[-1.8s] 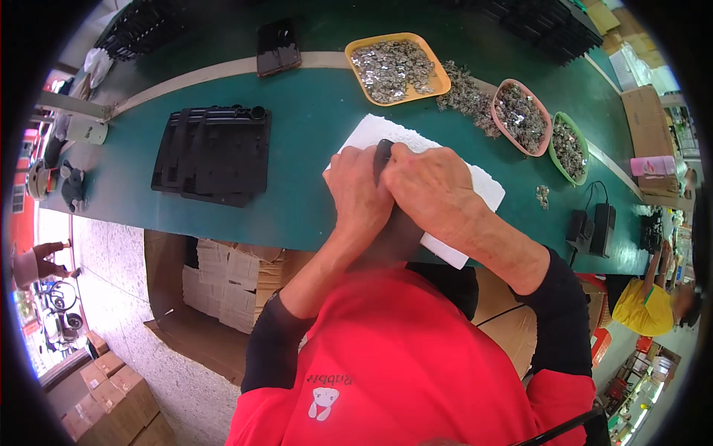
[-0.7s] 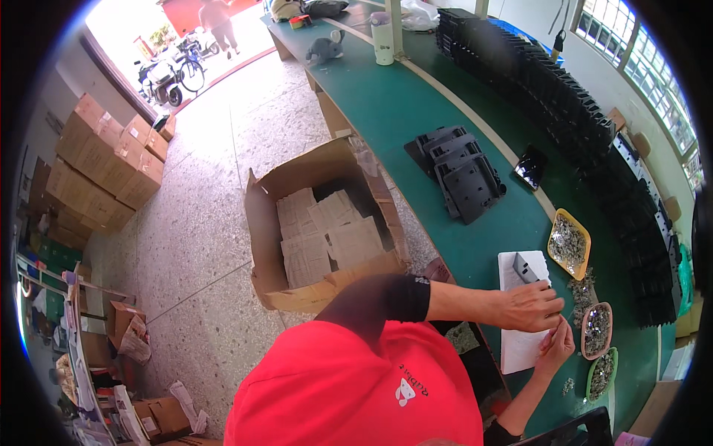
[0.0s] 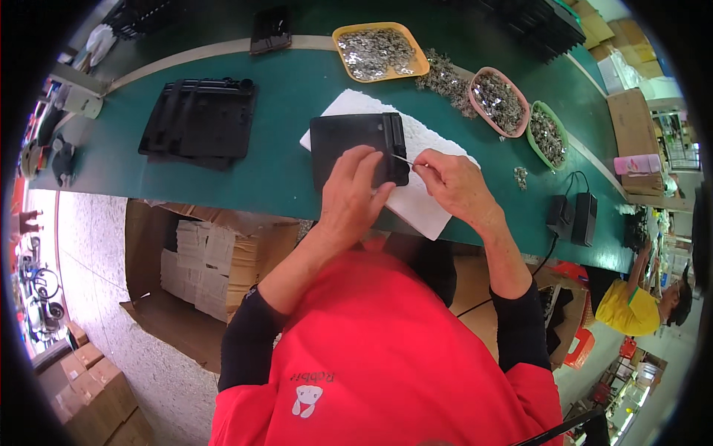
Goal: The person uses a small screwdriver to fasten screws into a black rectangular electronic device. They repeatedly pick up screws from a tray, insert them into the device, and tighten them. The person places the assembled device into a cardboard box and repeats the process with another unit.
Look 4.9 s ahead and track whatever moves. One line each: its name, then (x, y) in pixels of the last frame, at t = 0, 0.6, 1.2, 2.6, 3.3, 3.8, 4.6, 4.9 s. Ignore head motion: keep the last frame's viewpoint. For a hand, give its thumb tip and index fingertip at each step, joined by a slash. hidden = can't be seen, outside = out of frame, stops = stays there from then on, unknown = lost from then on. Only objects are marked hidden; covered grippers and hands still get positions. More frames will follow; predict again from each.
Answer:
black plastic device panel: (356, 148) (356, 149) (356, 151) (352, 151) (353, 151) (350, 153) (352, 147) (357, 125)
small wooden-handled screwdriver: (412, 165) (406, 181) (397, 187) (416, 170) (429, 94) (395, 104) (442, 137) (445, 135)
left hand: (385, 185)/(379, 155) (383, 183)/(385, 171) (380, 185)/(381, 176) (400, 186)/(392, 154) (399, 181)/(400, 150) (398, 185)/(397, 159) (398, 181)/(401, 158) (393, 161)/(391, 132)
right hand: (421, 169)/(421, 170) (414, 184)/(416, 187) (410, 198)/(412, 198) (402, 164)/(403, 146) (409, 99)/(412, 103) (385, 111)/(394, 110) (427, 134)/(424, 141) (422, 142)/(411, 143)

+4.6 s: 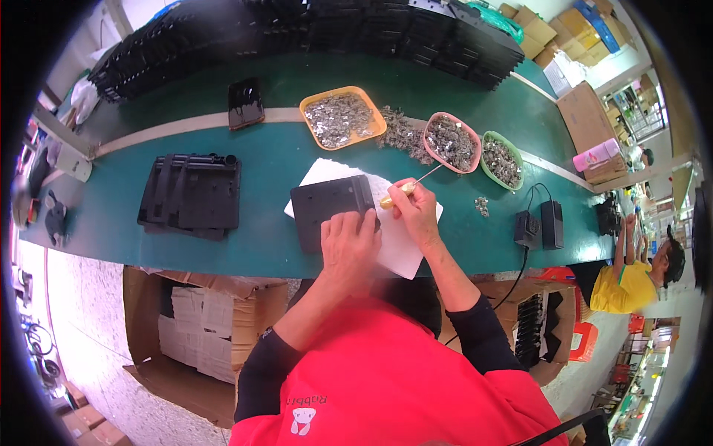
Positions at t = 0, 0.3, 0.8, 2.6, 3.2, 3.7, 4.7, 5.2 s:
black plastic device panel: (332, 210) (334, 192) (378, 151) outside outside outside hidden hidden
black plastic device panel: (209, 194) (209, 194) (209, 194) (209, 194) (209, 194) (209, 194) (234, 175) (260, 165)
small wooden-handled screwdriver: (408, 187) (409, 186) (402, 180) outside outside (394, 36) (388, 183) (389, 183)
left hand: (375, 232)/(374, 212) (367, 217)/(363, 194) (379, 188)/(372, 149) (368, 220)/(362, 196) (368, 220)/(364, 198) (367, 210)/(361, 192) (229, 176)/(216, 173) (273, 160)/(246, 146)
right hand: (394, 187)/(393, 194) (390, 196)/(381, 198) (382, 182)/(373, 178) outside outside (340, 1)/(344, 7) (373, 185)/(372, 185) (372, 183)/(372, 182)

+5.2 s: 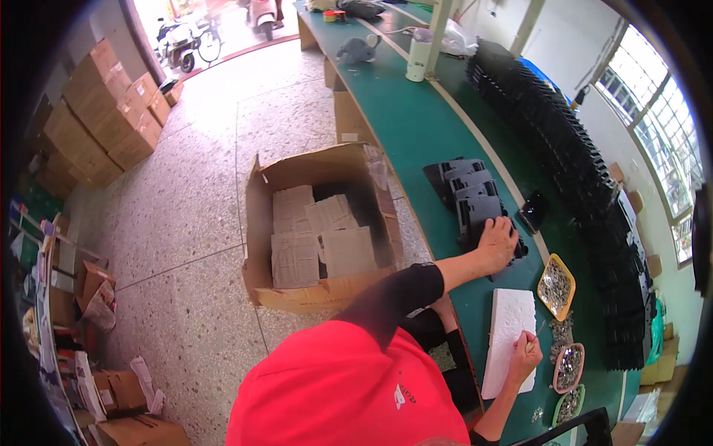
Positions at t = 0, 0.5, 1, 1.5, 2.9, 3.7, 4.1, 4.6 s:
black plastic device panel: (504, 248) (506, 247) (506, 251) (537, 230) (503, 358) (507, 368) stops
small wooden-handled screwdriver: (528, 346) (530, 348) (529, 347) hidden (548, 405) (533, 369) (528, 364) (521, 367)
left hand: (509, 256)/(512, 230) (508, 275)/(518, 236) (512, 282)/(521, 247) (524, 240)/(518, 239) (472, 365)/(515, 329) (505, 367)/(526, 345) stops
right hand: (524, 335)/(522, 334) (526, 336)/(524, 336) (525, 336)/(524, 336) (525, 336)/(520, 328) (542, 403)/(541, 404) (527, 365)/(532, 362) (528, 366)/(531, 362) (521, 369)/(529, 361)

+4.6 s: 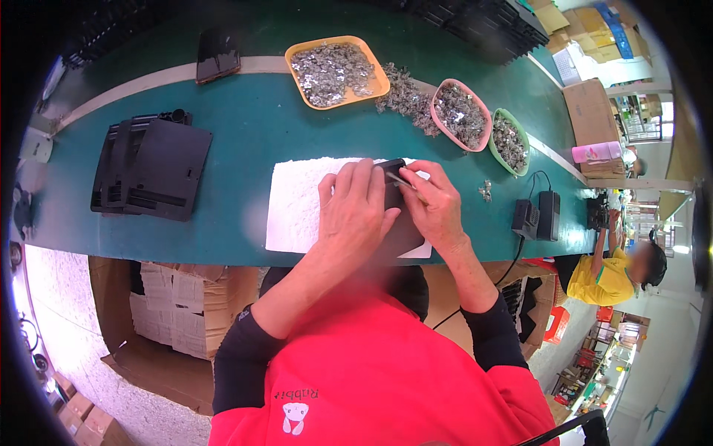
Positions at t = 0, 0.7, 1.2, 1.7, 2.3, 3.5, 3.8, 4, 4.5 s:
black plastic device panel: (396, 214) (394, 214) (391, 214) (386, 223) (379, 225) (390, 213) stops
small wooden-handled screwdriver: (405, 185) (422, 160) (422, 164) (396, 185) (387, 183) (382, 186) stops
left hand: (388, 213)/(377, 170) (388, 213)/(377, 171) (388, 205)/(379, 161) (379, 211)/(370, 172) (377, 211)/(369, 172) (376, 215)/(364, 179) stops
right hand: (407, 186)/(405, 171) (405, 174)/(407, 169) (407, 167)/(405, 160) (408, 202)/(402, 184) (402, 216)/(397, 180) (395, 213)/(389, 180) (390, 216)/(390, 183) stops

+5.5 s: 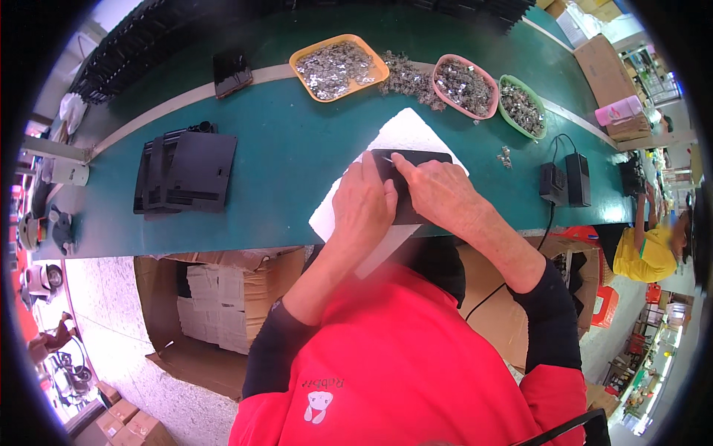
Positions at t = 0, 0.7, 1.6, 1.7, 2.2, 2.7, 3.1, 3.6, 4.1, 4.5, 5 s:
black plastic device panel: (405, 187) (404, 187) (418, 190) (416, 186) (417, 190) (414, 205) (415, 186) (414, 182) (415, 178) (393, 186) (397, 190)
left hand: (387, 184)/(367, 152) (388, 185)/(368, 153) (386, 179)/(378, 159) (385, 177)/(377, 158) (388, 184)/(370, 154) (390, 183)/(380, 157) (389, 183)/(379, 160) (386, 179)/(379, 154) (400, 168)/(392, 150) (388, 163)/(400, 148) (396, 126)/(400, 125)
right hand: (417, 182)/(402, 156) (412, 183)/(397, 151) (401, 159)/(400, 158) (408, 156)/(409, 156) (411, 162)/(409, 163) (393, 172)/(394, 170) (388, 177)/(389, 170) (433, 107)/(433, 111) (431, 91)/(436, 90) (429, 103)/(430, 102) (404, 123)/(405, 121)

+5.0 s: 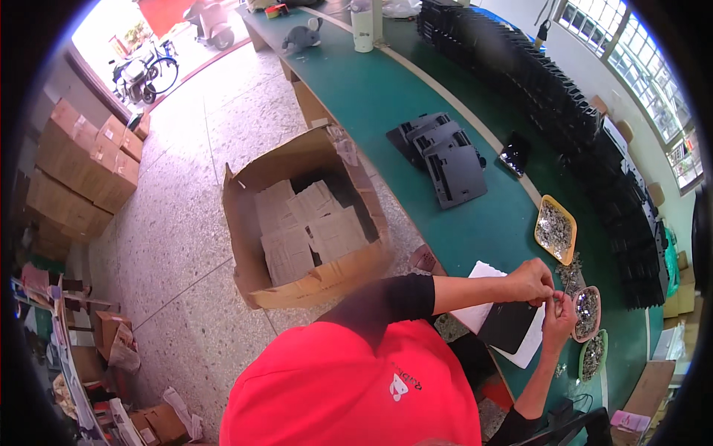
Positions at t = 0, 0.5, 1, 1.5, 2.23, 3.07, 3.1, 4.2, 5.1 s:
black plastic device panel: (508, 321) (510, 323) (509, 317) (499, 311) (501, 310) (496, 315) (496, 315) (489, 305) (488, 304)
small wooden-handled screwdriver: hidden hidden (548, 305) (543, 312) (539, 308) (534, 310) (534, 310) (528, 292) (526, 305)
left hand: (548, 292)/(548, 294) (530, 292)/(533, 293) (521, 276)/(523, 272) (512, 290)/(515, 286) (516, 288)/(523, 285) (500, 292)/(522, 292) (500, 293)/(522, 293) (501, 285)/(513, 275) (513, 277)/(512, 272)
right hand: (549, 295)/(550, 295) (543, 297)/(543, 295) (538, 304)/(535, 306) (533, 310)/(529, 313) (533, 306)/(532, 308) (528, 308)/(527, 309) (528, 308)/(527, 309) (521, 297)/(517, 295) (522, 305)/(521, 305)

